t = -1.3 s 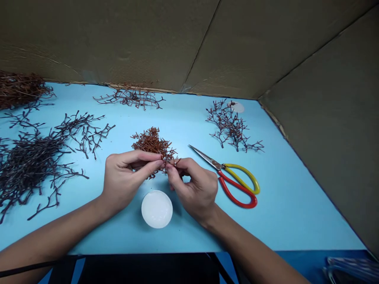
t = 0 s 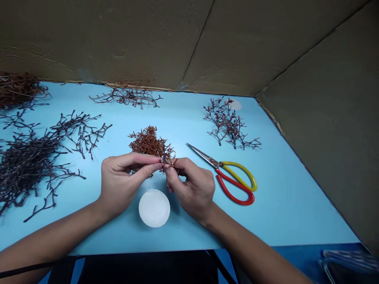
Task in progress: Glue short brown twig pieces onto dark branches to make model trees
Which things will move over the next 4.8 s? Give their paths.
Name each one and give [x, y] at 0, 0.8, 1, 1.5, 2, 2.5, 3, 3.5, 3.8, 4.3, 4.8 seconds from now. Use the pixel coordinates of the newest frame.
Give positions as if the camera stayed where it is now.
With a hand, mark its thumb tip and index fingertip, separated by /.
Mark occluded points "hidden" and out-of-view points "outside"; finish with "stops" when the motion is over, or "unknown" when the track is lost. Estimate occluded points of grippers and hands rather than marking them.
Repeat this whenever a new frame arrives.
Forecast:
dark branch with glued brown twigs: [168, 162] [206, 125] [233, 137] [224, 142] stops
dark branch with glued brown twigs: [250, 143] [250, 143] [250, 144] [250, 145] [249, 147] [282, 124] [248, 106] [241, 102] stops
left hand: [159, 163]/[160, 159] [144, 142]/[140, 128] [140, 139]/[135, 126] [129, 132]/[121, 124] [135, 136]/[128, 128] [128, 131]/[122, 125] [126, 130]/[115, 120] [129, 130]/[121, 118] [114, 136]/[121, 132] [105, 138]/[117, 130] [110, 129]/[112, 118]
right hand: [167, 165]/[165, 171] [209, 136]/[205, 135] [244, 135]/[243, 128] [255, 142]/[257, 139] [249, 146]/[245, 140] [279, 123]/[271, 123] [243, 114]/[246, 106] [255, 127]/[243, 121] [192, 145]/[183, 141] [181, 157]/[171, 153] [182, 156]/[174, 153]

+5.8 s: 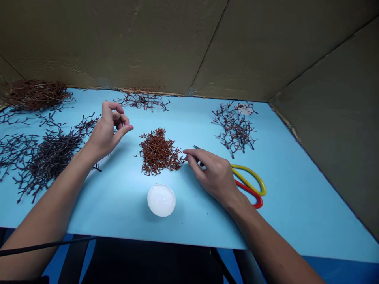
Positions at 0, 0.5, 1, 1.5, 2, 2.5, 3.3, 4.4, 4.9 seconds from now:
left hand: [131, 129]/[121, 114] [128, 119]/[111, 98] [130, 123]/[112, 99] [133, 123]/[118, 97] [134, 124]/[123, 99] [136, 126]/[124, 99] [137, 127]/[125, 96] [141, 138]/[138, 119] [141, 135]/[143, 133]

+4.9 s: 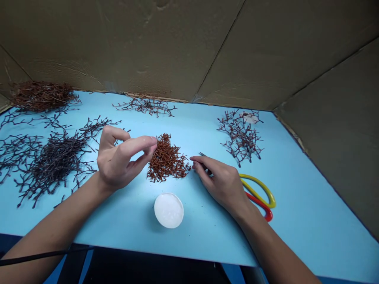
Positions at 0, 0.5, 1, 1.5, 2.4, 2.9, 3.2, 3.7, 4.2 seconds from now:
left hand: [150, 142]/[156, 141] [152, 141]/[156, 140] [153, 142]/[152, 148] [158, 146]/[156, 141] [152, 140]/[157, 124] [133, 126]/[138, 120] [130, 125]/[134, 118] [132, 129]/[137, 121] [142, 135]/[138, 138]
right hand: [197, 163]/[191, 159] [196, 162]/[190, 160] [198, 162]/[192, 159] [198, 163]/[191, 159] [198, 162]/[191, 159] [198, 162]/[191, 159] [198, 162]/[191, 159] [197, 165]/[190, 162] [194, 168]/[188, 167]

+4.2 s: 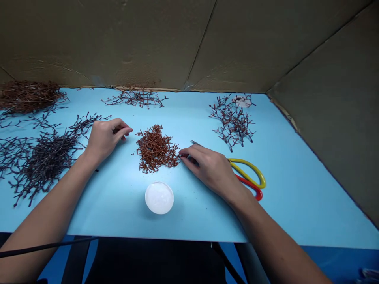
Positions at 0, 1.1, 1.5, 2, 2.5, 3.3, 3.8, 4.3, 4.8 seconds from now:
short brown twig piece: [178, 155] [178, 155] [178, 155] [178, 154] [182, 148] stops
left hand: [131, 128]/[128, 132] [126, 121]/[121, 126] [123, 119]/[112, 134] [124, 119]/[126, 126] [126, 124]/[128, 125] [128, 128]/[128, 130] [132, 126]/[127, 127] [133, 132]/[126, 133] [133, 137]/[127, 138]
right hand: [185, 156]/[180, 156] [183, 156]/[179, 155] [183, 156]/[178, 154] [184, 154]/[181, 155] [189, 148]/[189, 150] [187, 148]/[186, 150] stops

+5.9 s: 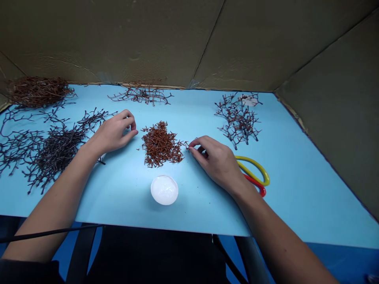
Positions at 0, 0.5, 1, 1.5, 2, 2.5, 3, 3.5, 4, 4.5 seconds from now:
bare dark forked branch: hidden hidden [119, 122] [114, 112] [172, 153] [172, 160] [167, 174] [163, 172] [167, 165] [166, 176]
left hand: [136, 131]/[134, 131] [137, 133]/[134, 134] [122, 123]/[123, 119] [114, 114]/[118, 108] [167, 151]/[169, 151] [170, 158]/[174, 155] [155, 167]/[156, 168] [155, 160]/[156, 161] [154, 165]/[156, 164] [154, 172]/[156, 171]
right hand: [191, 147]/[190, 149] [191, 148]/[190, 149] [193, 146]/[187, 146] [194, 145]/[189, 145] [181, 156]/[180, 144] [178, 161]/[177, 161] [178, 178]/[178, 181] [174, 183]/[172, 185] [185, 168]/[181, 173] [182, 183]/[176, 187]

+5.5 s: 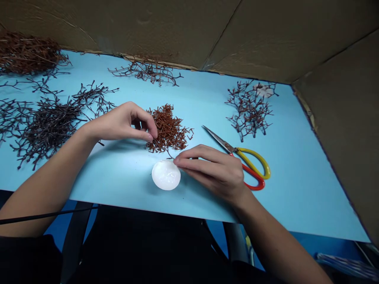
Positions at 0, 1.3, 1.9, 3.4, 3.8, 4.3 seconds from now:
bare dark forked branch: [166, 151] [174, 160] [172, 159] [189, 103] [176, 125] [175, 126]
left hand: [154, 140]/[156, 140] [157, 154]/[156, 155] [156, 156]/[157, 158] [152, 138]/[152, 142] [163, 122]/[158, 129] [164, 119]/[161, 129]
right hand: [182, 167]/[174, 166] [194, 162]/[192, 167] [194, 163]/[188, 168] [193, 120]/[191, 125] [187, 129]/[188, 130] [185, 129]/[187, 132]

